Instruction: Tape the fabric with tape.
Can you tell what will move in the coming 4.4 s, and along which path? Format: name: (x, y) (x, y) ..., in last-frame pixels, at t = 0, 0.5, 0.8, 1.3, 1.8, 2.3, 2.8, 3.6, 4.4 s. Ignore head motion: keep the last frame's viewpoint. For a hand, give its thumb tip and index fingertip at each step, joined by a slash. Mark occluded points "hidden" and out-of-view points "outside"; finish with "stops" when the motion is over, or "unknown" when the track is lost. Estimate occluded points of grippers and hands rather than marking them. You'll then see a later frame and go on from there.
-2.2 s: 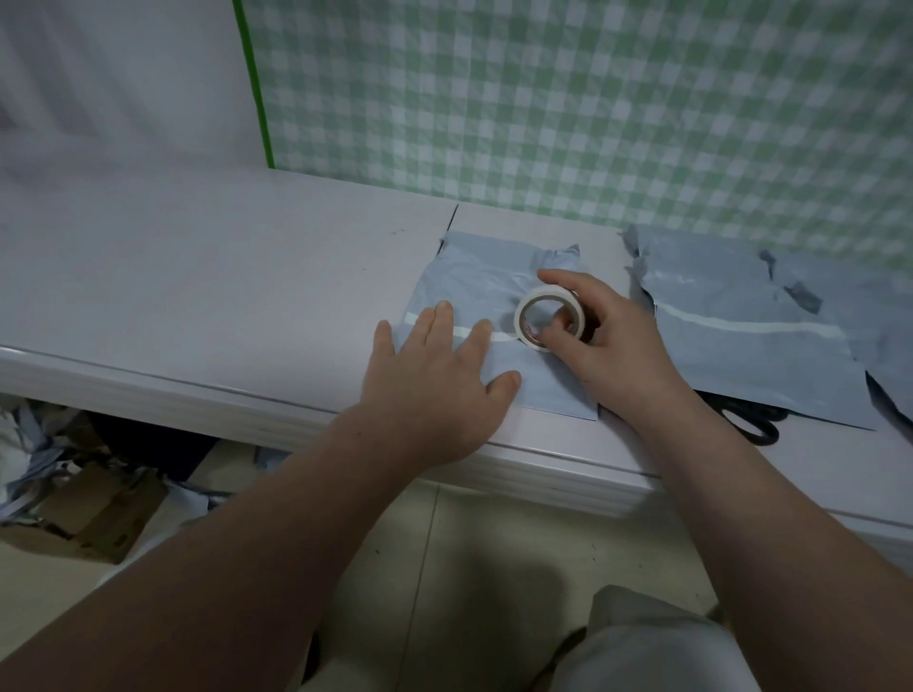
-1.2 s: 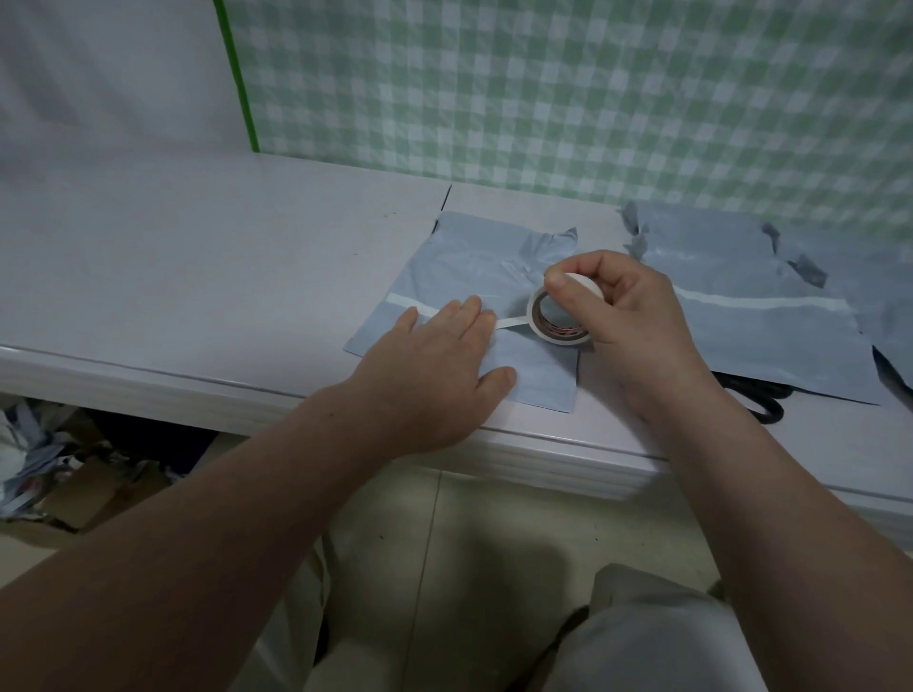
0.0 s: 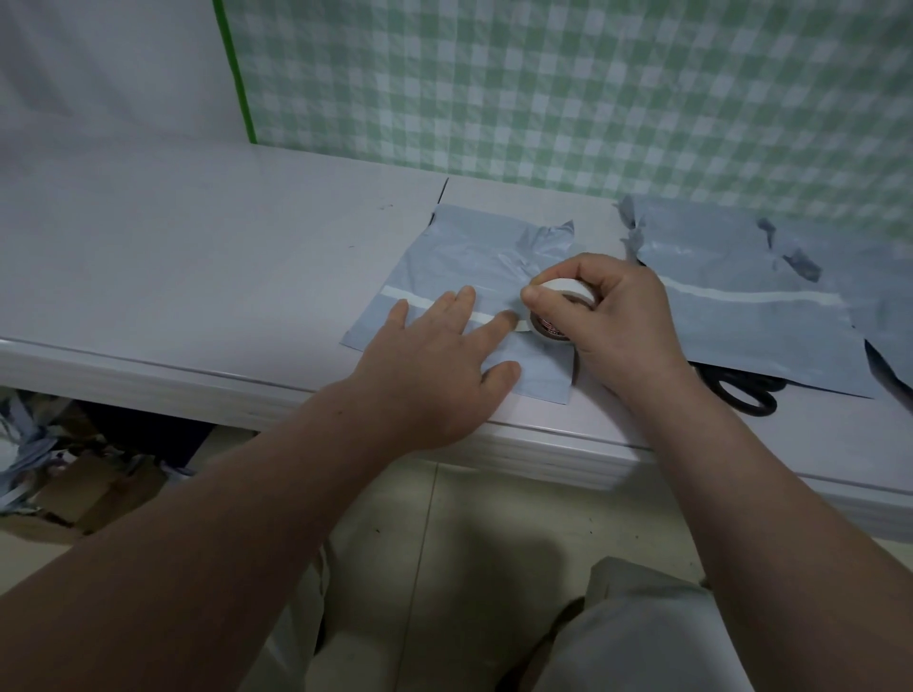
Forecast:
white tape roll: (561, 310) (549, 296) (558, 303) (555, 308) (585, 321) (580, 314) (584, 322) (607, 323) (610, 312)
left hand: (509, 356)/(511, 297) (522, 354)/(521, 296) (530, 360)/(525, 296) (530, 360)/(520, 297) (529, 359)/(519, 302) (543, 351)/(542, 316) (559, 365)/(549, 313) (561, 368)/(573, 318) (436, 317)/(429, 278)
right hand: (520, 285)/(528, 289) (509, 287)/(519, 291) (528, 291)/(539, 273) (557, 263)/(551, 307) (575, 271)/(589, 317) (550, 280)/(587, 324) (572, 278)/(577, 317) (587, 289)/(615, 327) (577, 288)/(599, 323)

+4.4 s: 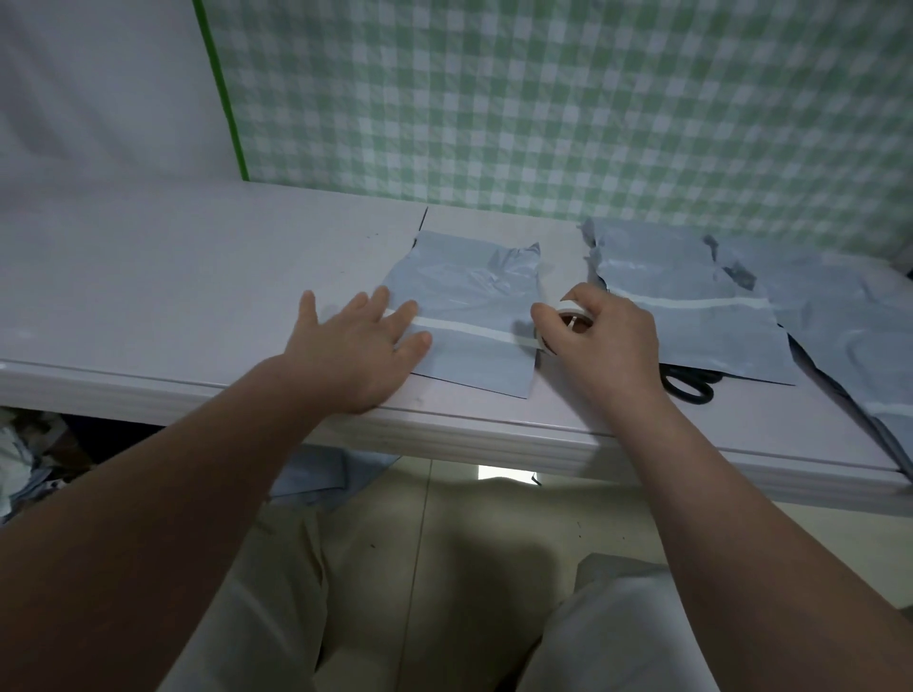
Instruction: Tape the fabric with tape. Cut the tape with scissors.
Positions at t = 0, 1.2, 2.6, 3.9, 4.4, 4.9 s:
white tape roll: (569, 321) (553, 339) (527, 321) (481, 301) (482, 300) (457, 291)
black-handled scissors: (686, 381) (686, 381) (623, 389) (534, 381) (521, 382) (567, 356)
left hand: (421, 331)/(413, 297) (515, 383)/(522, 333) (518, 301)/(525, 307) (460, 303)/(477, 293) (459, 304)/(476, 296) (449, 293)/(460, 282)
right hand: (541, 301)/(561, 330) (543, 305)/(552, 336) (651, 411)/(695, 409) (546, 352)/(512, 404) (529, 353)/(496, 387) (545, 355)/(565, 402)

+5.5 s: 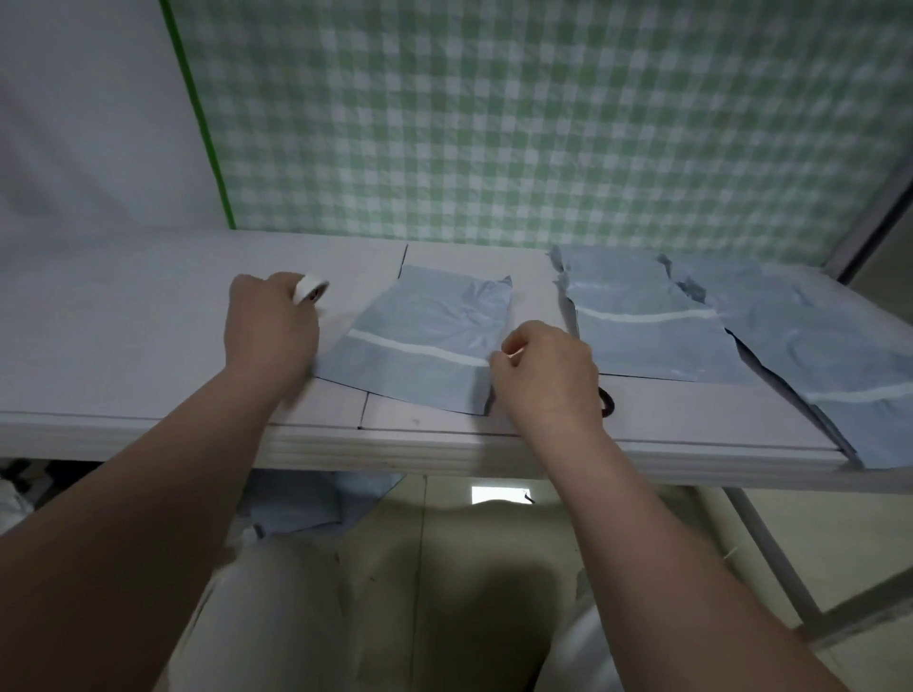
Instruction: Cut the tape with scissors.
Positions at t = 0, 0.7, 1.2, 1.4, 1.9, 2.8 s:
white tape roll: (310, 291) (296, 332) stops
grey-blue fabric sheet: (428, 334) (432, 327) (458, 323) (470, 283) (683, 304) (665, 366)
left hand: (304, 293)/(304, 285) (407, 355)/(409, 339) (413, 300)/(426, 279) (449, 249)/(470, 223) (647, 308)/(652, 251) (614, 366)/(589, 364)
right hand: (511, 346)/(507, 347) (435, 371)/(448, 387) (490, 324)/(492, 331) (499, 284)/(495, 295) (689, 277)/(685, 248) (707, 361)/(701, 338)

